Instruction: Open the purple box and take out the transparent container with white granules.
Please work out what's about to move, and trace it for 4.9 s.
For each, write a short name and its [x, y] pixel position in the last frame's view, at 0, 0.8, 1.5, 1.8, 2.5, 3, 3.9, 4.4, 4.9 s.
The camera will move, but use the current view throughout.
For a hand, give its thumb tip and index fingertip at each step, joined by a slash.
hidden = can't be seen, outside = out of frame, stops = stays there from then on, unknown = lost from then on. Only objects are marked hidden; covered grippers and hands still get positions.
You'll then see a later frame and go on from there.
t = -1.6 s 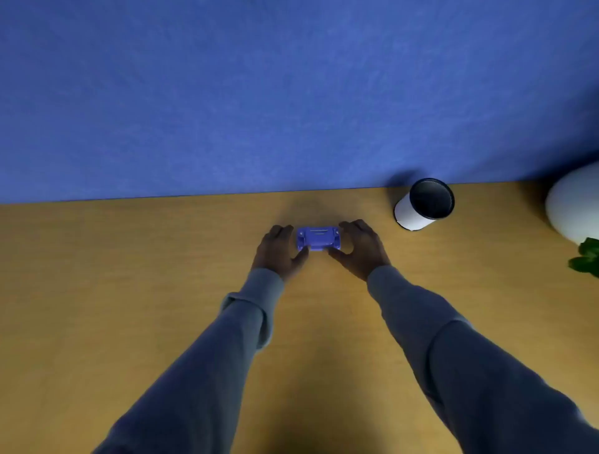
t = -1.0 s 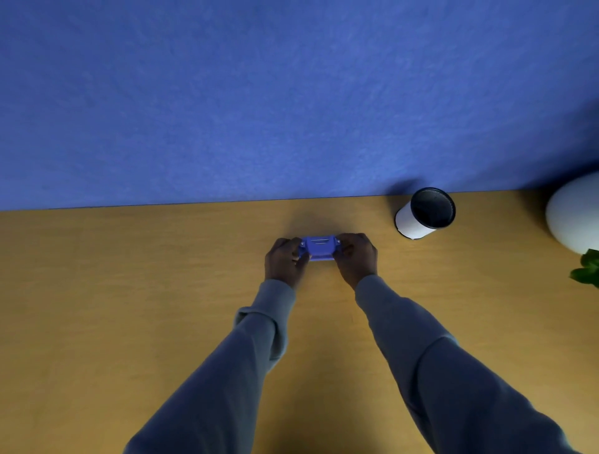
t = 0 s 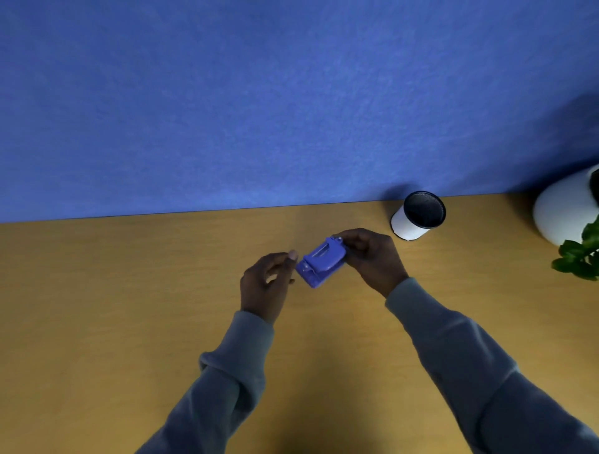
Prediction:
purple hole punch (box): [321, 260] [333, 300] [340, 308] [345, 312] [344, 310] [346, 312] [330, 293] [332, 287] [329, 286]
left hand: [293, 254]/[295, 257] [329, 296]/[334, 293] [336, 307]/[340, 297] [341, 312]/[344, 297] [342, 308]/[345, 305] [344, 314]/[348, 307] [324, 293]/[328, 286] [327, 282]/[332, 280] [325, 281]/[330, 281]
right hand: [338, 253]/[335, 239] [339, 286]/[334, 265] [347, 272]/[341, 281] [346, 284]/[338, 285] [341, 261]/[337, 275] [325, 276]/[321, 278] [351, 288]/[334, 295] [358, 319]/[341, 300] [350, 317]/[339, 302]

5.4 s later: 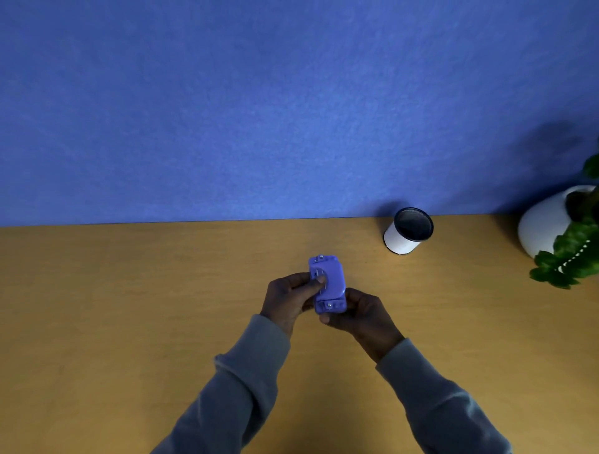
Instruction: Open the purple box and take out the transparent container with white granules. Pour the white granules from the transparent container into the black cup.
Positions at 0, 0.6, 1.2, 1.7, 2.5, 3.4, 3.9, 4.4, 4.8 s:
purple hole punch (box): [328, 284] [326, 286] [336, 284] [337, 292] [333, 289] [334, 286] [272, 282] [268, 301] [265, 302]
left hand: [324, 277]/[327, 278] [323, 279]/[323, 279] [332, 277]/[333, 276] [334, 279]/[321, 280] [351, 291]/[337, 303] [353, 283]/[334, 297] [285, 277]/[272, 288] [281, 296]/[268, 305] [279, 298]/[266, 308]
right hand: [323, 319]/[322, 298] [318, 315]/[322, 297] [360, 253]/[322, 256] [343, 270]/[321, 263] [341, 278]/[322, 273] [343, 273]/[319, 274] [350, 264]/[331, 257] [350, 272]/[330, 265] [349, 274]/[330, 268]

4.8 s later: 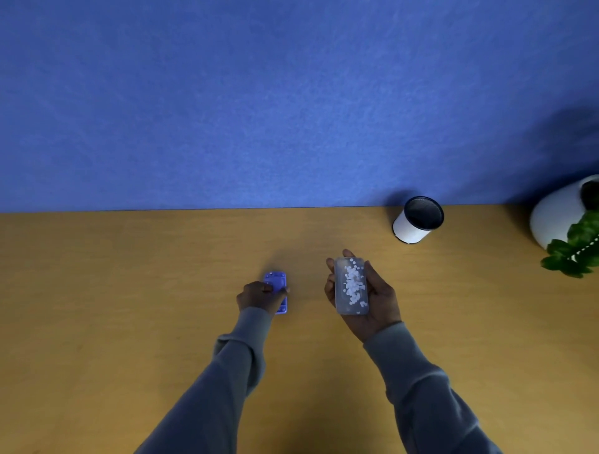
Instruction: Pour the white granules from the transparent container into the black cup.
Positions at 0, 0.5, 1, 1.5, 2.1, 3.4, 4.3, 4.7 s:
transparent plastic tray: [351, 286] [370, 270] [401, 264] [397, 272] [407, 268] [440, 219] [427, 210] [421, 213]
left hand: [290, 284]/[277, 294] [323, 274]/[321, 283] [378, 275]/[381, 276] [370, 254]/[374, 256] [381, 251]/[386, 261] [371, 232]/[359, 218] [363, 236]/[353, 222] [363, 236]/[354, 222]
right hand: [360, 261]/[341, 254] [384, 246]/[362, 238] [421, 240]/[399, 235] [424, 264]/[408, 262] [435, 254]/[420, 258] [465, 216]/[457, 219] [434, 206]/[435, 207] [443, 217]/[432, 206]

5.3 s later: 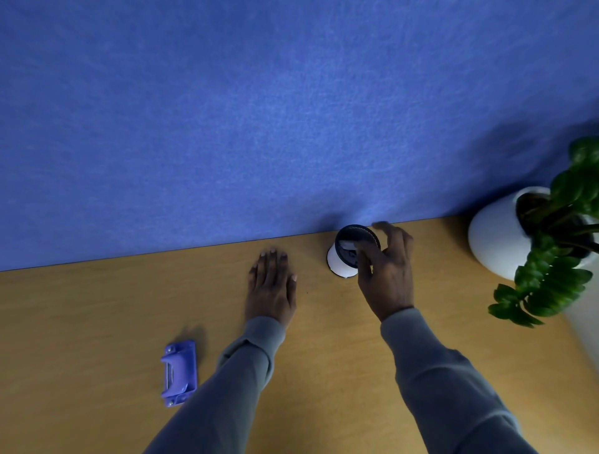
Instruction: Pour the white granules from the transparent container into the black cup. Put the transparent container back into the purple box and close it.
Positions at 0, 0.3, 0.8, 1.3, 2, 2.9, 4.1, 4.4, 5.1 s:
transparent plastic tray: [352, 248] [350, 250] [353, 250] [380, 243] [321, 268] [274, 322] [261, 361] [259, 366] [263, 371]
left hand: [290, 276]/[279, 256] [289, 276]/[280, 256] [289, 277]/[280, 256] [295, 277]/[278, 255] [267, 254]/[284, 266] [248, 315]/[251, 318] [187, 359]/[181, 367] [193, 360]/[175, 369] [198, 370]/[184, 378]
right hand: [369, 251]/[360, 246] [366, 255]/[356, 248] [369, 251]/[363, 243] [400, 249]/[408, 241] [343, 274]/[348, 258] [303, 312]/[287, 305] [279, 308]/[231, 318] [274, 315]/[230, 325] [281, 322]/[233, 332]

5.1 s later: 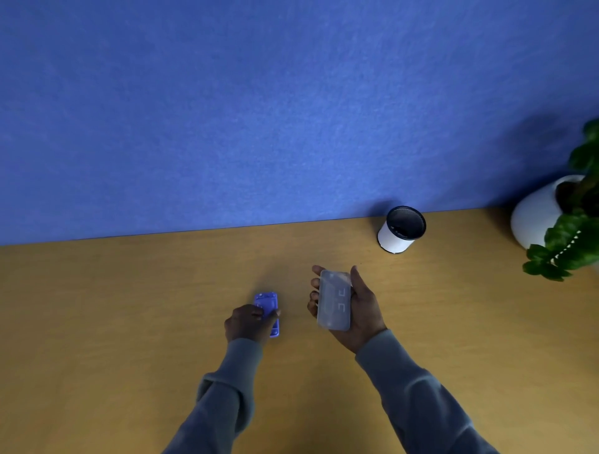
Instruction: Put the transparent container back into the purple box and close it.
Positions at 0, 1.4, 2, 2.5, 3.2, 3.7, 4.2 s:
purple hole punch (box): [268, 311] [332, 302] [343, 297] [338, 297] [331, 304] [325, 308] [321, 307]
left hand: [280, 307]/[269, 314] [350, 305]/[333, 307] [326, 314]/[332, 315] [312, 300]/[316, 301] [310, 316]/[311, 299] [318, 323]/[305, 293] [297, 311]/[303, 299]
right hand: [349, 266]/[312, 272] [344, 277]/[306, 284] [363, 273]/[331, 271] [363, 282]/[337, 278] [359, 302]/[340, 292] [335, 321]/[335, 296] [348, 308]/[335, 295]

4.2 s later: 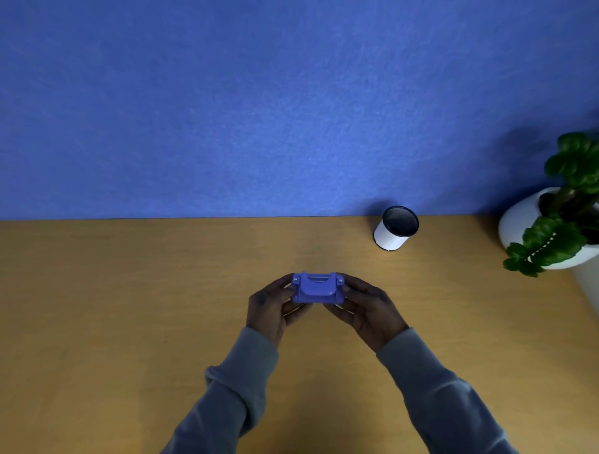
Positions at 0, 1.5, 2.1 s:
purple hole punch (box): [317, 287] [308, 248] [313, 244]
left hand: [295, 290]/[301, 280] [300, 240]/[296, 245] [300, 236]/[299, 242]
right hand: [342, 289]/[331, 277] [323, 256]/[320, 244] [329, 247]/[322, 246]

